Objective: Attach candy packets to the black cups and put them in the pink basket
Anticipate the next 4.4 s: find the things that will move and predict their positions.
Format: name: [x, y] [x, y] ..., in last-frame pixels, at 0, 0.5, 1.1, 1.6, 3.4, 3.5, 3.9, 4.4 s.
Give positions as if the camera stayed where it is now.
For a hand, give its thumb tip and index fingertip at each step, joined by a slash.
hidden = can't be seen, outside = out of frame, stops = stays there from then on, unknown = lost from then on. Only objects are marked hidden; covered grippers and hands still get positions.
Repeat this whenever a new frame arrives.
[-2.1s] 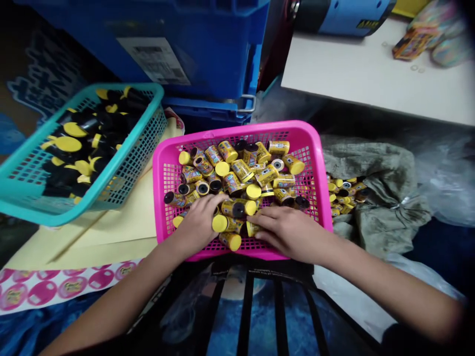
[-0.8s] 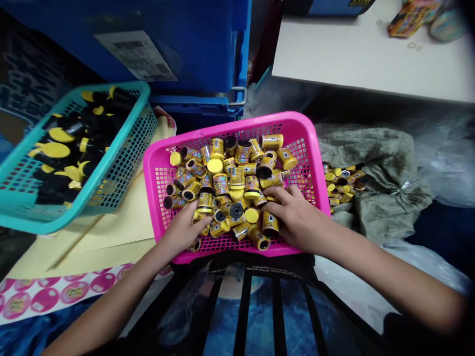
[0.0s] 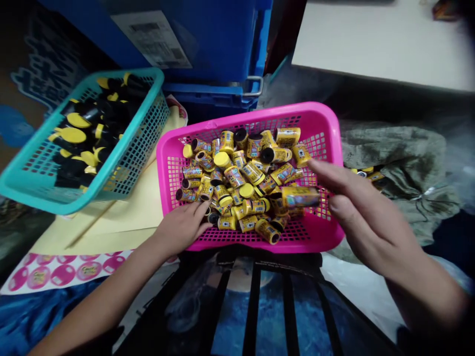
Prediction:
pink plastic basket: [251, 179] [251, 179] [251, 179] [251, 179] hidden [457, 270] outside outside
grey-green woven sack: [397, 173] [397, 173] [397, 173] [397, 173] [383, 163] [409, 144] outside outside
pile of yellow wrapped cups: [243, 182] [243, 182] [243, 182] [243, 182] hidden [437, 244] [459, 192] [467, 125]
left hand: [209, 224]/[210, 206] [214, 230]/[212, 223] [202, 206]/[204, 202] [195, 196]/[195, 186] [341, 135]/[334, 139] [338, 111]/[342, 118] [335, 67]/[321, 73] [354, 8]/[344, 16]
right hand: [323, 201]/[303, 177] [291, 210]/[290, 211] [294, 195]/[287, 187] [300, 199]/[293, 194] unknown

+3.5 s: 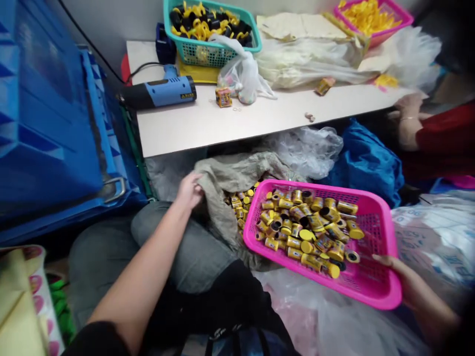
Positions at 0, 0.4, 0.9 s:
pink plastic basket: [321, 240] [297, 204] [263, 158]
grey-green woven sack: [234, 198] [213, 197] [242, 212]
pile of yellow wrapped cups: [306, 227] [279, 205] [253, 172]
left hand: [203, 173]/[208, 177] [163, 167]/[150, 179] [148, 137]/[135, 150]
right hand: [369, 258]/[359, 243] [328, 191]/[313, 192] [275, 152]/[276, 123]

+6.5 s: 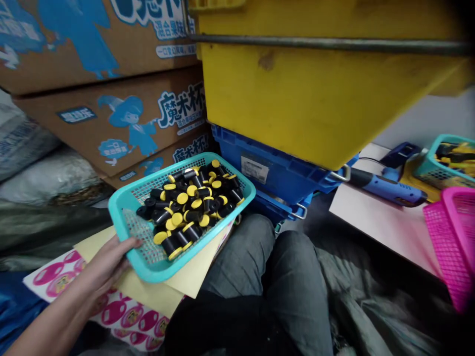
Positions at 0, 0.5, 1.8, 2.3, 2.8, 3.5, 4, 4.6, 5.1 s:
teal plastic basket of black cups: [184, 213] [252, 280] [266, 294] stops
yellow candy packet: hidden hidden hidden hidden hidden hidden [298, 292] [295, 304] [305, 301]
left hand: [152, 240]/[148, 230] [197, 284]/[203, 267] [265, 290]/[274, 283] [302, 309]/[326, 303] [284, 283]/[290, 280] [282, 282]/[288, 278] [300, 291]/[293, 267] [281, 315]/[289, 325] [299, 322]/[295, 273]

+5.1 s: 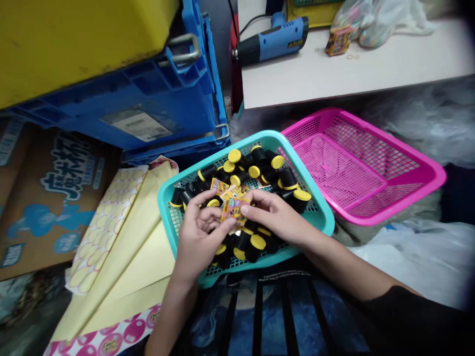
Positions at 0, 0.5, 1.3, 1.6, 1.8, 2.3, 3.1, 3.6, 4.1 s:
black cup with yellow lid: hidden hidden [250, 162] [240, 188] [241, 197] [234, 206] [252, 210] [334, 134] [334, 134]
yellow candy packet: [234, 204] [227, 198] [213, 194] [218, 200] [223, 204] [219, 211] [244, 209] [334, 134] [334, 134]
yellow candy packet: hidden hidden hidden hidden hidden hidden hidden [234, 198] [220, 206]
left hand: [235, 221]/[218, 190] [235, 211]/[217, 188] [204, 199]/[207, 192] [211, 203]/[214, 195] [215, 204]/[218, 195] [242, 214]/[231, 197] [257, 218]/[242, 184] [230, 192]/[225, 194] [215, 209]/[222, 216]
right hand: [238, 210]/[239, 210] [230, 205]/[242, 207] [238, 169]/[237, 158] [241, 190]/[241, 179] [243, 200]/[239, 189] [242, 212]/[234, 196] [269, 216]/[260, 189] [248, 193]/[247, 187] [228, 191]/[226, 205]

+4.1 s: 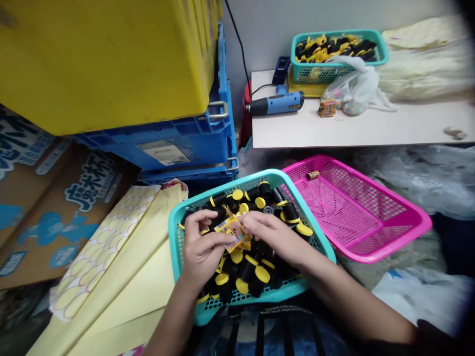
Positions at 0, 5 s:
yellow candy packet: [232, 232] [244, 227]
left hand: [226, 235]/[233, 242] [246, 230]/[240, 205]
right hand: [242, 220]/[236, 233] [259, 244]/[254, 221]

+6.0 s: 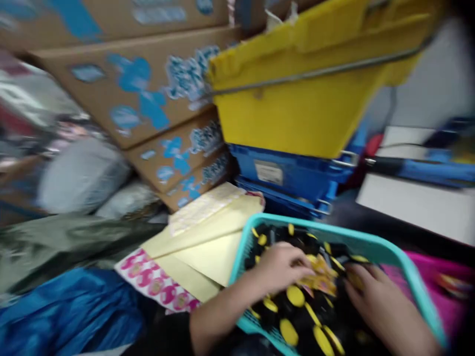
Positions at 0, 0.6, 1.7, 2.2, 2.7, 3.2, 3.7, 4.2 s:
black cup with yellow lid: [353, 277] [372, 312] hidden hidden [371, 276] [355, 277] [352, 272] [339, 271]
yellow candy packet: [315, 267] [324, 271] hidden hidden [325, 263] [328, 267] [328, 262] [328, 268]
left hand: [312, 267]/[308, 259] [319, 263]/[316, 241] unknown
right hand: [345, 271]/[347, 269] [357, 276]/[343, 272] unknown

